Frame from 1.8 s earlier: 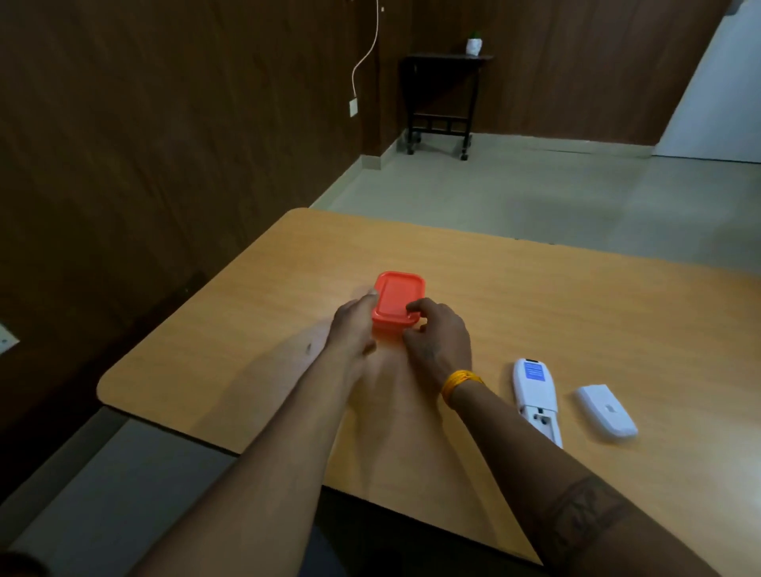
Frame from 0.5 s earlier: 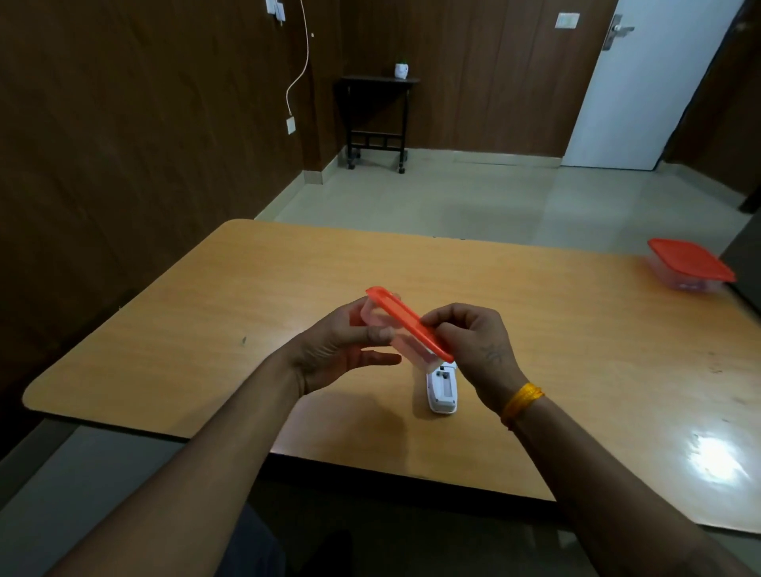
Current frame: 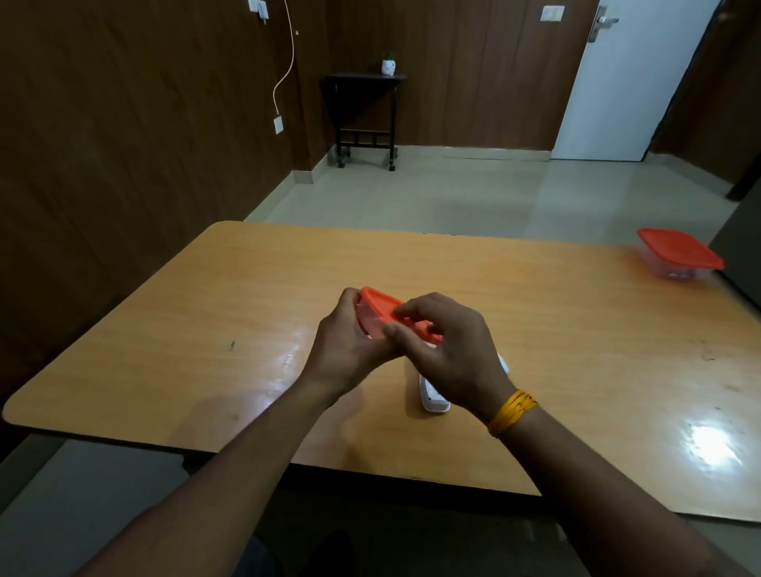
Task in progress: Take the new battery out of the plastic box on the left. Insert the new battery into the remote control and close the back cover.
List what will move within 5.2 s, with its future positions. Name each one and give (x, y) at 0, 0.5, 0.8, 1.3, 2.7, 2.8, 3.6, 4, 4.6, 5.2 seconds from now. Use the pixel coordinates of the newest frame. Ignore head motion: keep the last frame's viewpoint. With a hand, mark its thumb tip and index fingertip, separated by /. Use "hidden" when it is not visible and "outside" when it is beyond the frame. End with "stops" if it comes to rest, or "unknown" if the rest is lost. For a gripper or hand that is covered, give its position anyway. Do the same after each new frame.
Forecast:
clear plastic box: (372, 321) (377, 320) (374, 314) (386, 329) (297, 344) (296, 344) hidden hidden (289, 344) (289, 344)
red plastic lid: (395, 313) (389, 300) (388, 298) (418, 290) (366, 331) (363, 334) (353, 339) stops
small red battery: hidden hidden hidden hidden (328, 347) (328, 347) hidden hidden hidden (437, 360)
small red battery: hidden hidden hidden hidden (322, 353) (322, 353) hidden hidden hidden (432, 365)
left hand: (414, 337)/(380, 300) (413, 337)/(380, 297) (411, 327)/(381, 294) (404, 344)/(381, 306) (278, 322)/(265, 316) (279, 323)/(263, 314) (309, 348)/(303, 345) (298, 347)/(287, 342) (293, 312)/(298, 308) (419, 367)/(421, 361)
right hand: (392, 321)/(397, 314) (409, 303)/(405, 313) (398, 310)/(401, 302) (447, 284)/(439, 296) (383, 312)/(390, 312) (381, 318)/(386, 318) (322, 326)/(316, 325) (313, 341)/(315, 337) (318, 324)/(315, 319) (443, 357)/(441, 351)

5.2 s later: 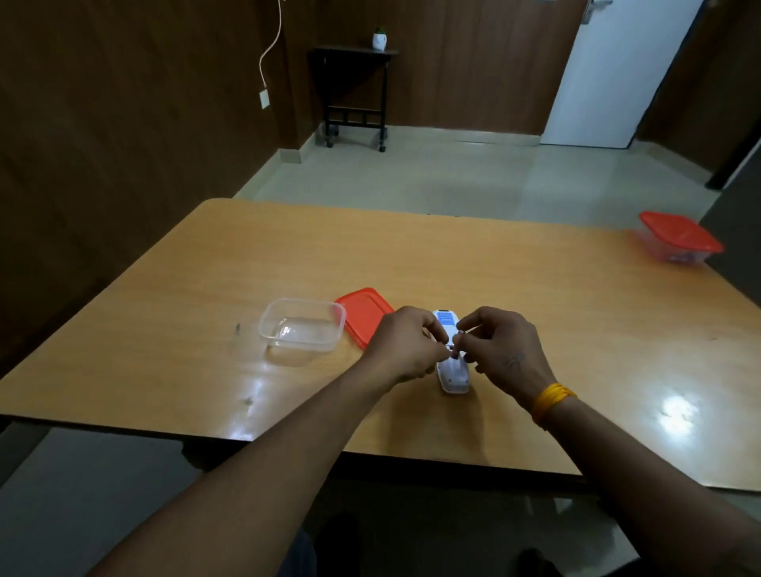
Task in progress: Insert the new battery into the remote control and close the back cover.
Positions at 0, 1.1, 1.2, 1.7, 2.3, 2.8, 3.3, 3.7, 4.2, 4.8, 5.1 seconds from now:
small red battery: (458, 343) (464, 358) (459, 359) (457, 361) (455, 363) (455, 363) (455, 363) (455, 363) (455, 363) (455, 363) (459, 354)
left hand: (440, 349)/(441, 343) (447, 382)/(439, 330) (447, 380)/(440, 330) (445, 375)/(442, 341) (441, 376)/(440, 332) (454, 331)/(443, 332) (452, 343)/(435, 321) (461, 387)/(443, 358) (463, 384)/(444, 341) (463, 383)/(440, 329) (475, 343)/(432, 331)
right hand: (463, 339)/(460, 334) (466, 342)/(467, 343) (462, 343)/(462, 344) (448, 350)/(445, 355) (466, 346)/(456, 335) (457, 349)/(450, 317) (471, 333)/(469, 334) (460, 353)/(474, 370) (453, 371)/(457, 362) (450, 360)/(468, 365) (486, 326)/(499, 331)

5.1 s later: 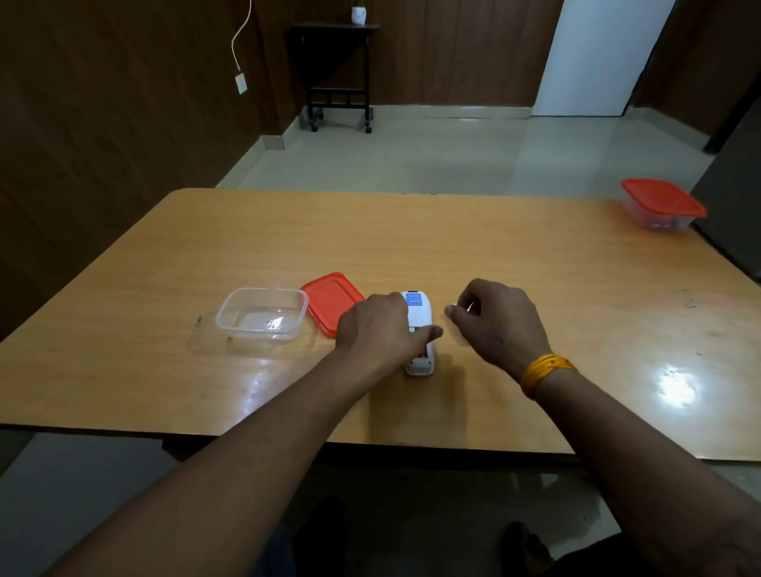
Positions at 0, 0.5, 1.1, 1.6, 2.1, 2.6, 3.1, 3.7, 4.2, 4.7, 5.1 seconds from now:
red plastic lid: (333, 302) (333, 302) (333, 302) (333, 302) (333, 302) (333, 302) (333, 302) (333, 302) (333, 302) (334, 293) (365, 300)
white remote control: (417, 333) (433, 317) (427, 284) (430, 257) (427, 254) (428, 258) (441, 288) (450, 314) stops
white battery cover: (468, 311) (483, 315) (485, 282) (452, 285) (440, 281) (437, 285) (447, 308) (455, 332) stops
small red battery: (414, 336) (420, 320) (427, 301) hidden hidden hidden hidden hidden hidden hidden hidden
small red battery: (421, 331) (423, 317) (424, 301) hidden hidden hidden hidden hidden hidden hidden hidden
left hand: (438, 324)/(396, 313) (427, 332)/(409, 321) (429, 255)/(439, 280) (405, 243)/(432, 249) (404, 240)/(440, 259) (407, 242)/(441, 255) (434, 285)/(435, 291) (441, 320)/(440, 314) (393, 298)/(391, 287) (342, 325)/(342, 301) (362, 307)/(357, 303)
right hand: (449, 305)/(464, 310) (471, 322)/(498, 328) (464, 296)/(476, 297) (430, 295)/(449, 275) (427, 291)/(435, 287) (423, 291)/(433, 278) (454, 286)/(455, 295) (460, 311)/(463, 314) (408, 292)/(416, 285) (349, 310)/(359, 304) (371, 302)/(375, 292)

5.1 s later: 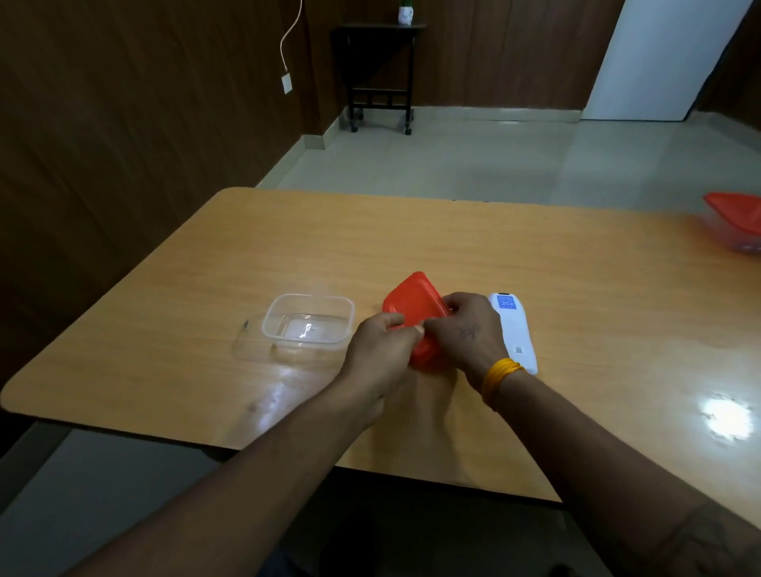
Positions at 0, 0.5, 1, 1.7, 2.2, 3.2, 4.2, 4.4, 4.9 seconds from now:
clear plastic box: (309, 321) (309, 321) (309, 321) (309, 321) (321, 339) (351, 334) (337, 328) (316, 331) (157, 349)
red plastic lid: (419, 315) (360, 297) (326, 293) (315, 316) (326, 310) (353, 324) (340, 316) (319, 319) (158, 335)
left hand: (419, 325)/(411, 319) (325, 283)/(326, 292) (280, 286)/(277, 290) (269, 321)/(270, 315) (285, 295)/(282, 311) (322, 290)/(327, 322) (304, 272)/(307, 320) (272, 290)/(278, 305) (81, 342)/(86, 329)
right hand: (426, 319)/(429, 308) (376, 335)/(372, 297) (360, 303)/(375, 289) (342, 313)/(354, 307) (355, 316)/(358, 302) (363, 269)/(368, 312) (337, 292)/(350, 310) (323, 309)/(330, 331) (157, 343)/(149, 351)

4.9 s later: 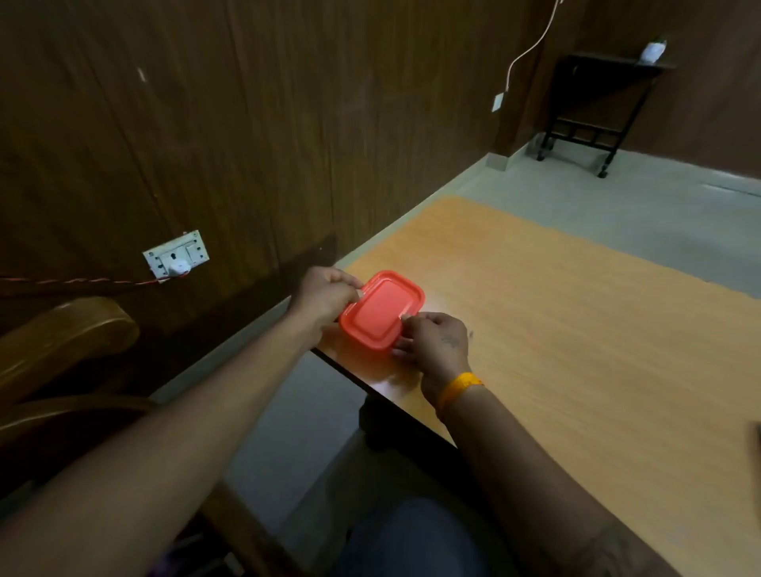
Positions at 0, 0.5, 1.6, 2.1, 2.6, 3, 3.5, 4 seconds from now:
clear plastic box: (380, 321) (347, 310) (320, 295) stops
red plastic lid: (382, 309) (349, 298) (323, 282) stops
white remote control: outside outside outside outside outside (749, 415) (713, 371) (711, 369)
left hand: (357, 299)/(363, 291) (320, 286)/(323, 279) outside outside outside (720, 414)/(714, 398) (690, 377)/(698, 361) (688, 364)/(693, 353)
right hand: (408, 323)/(404, 329) (367, 301)/(364, 312) outside outside outside outside/(748, 435) (741, 383)/(725, 385) (741, 376)/(726, 374)

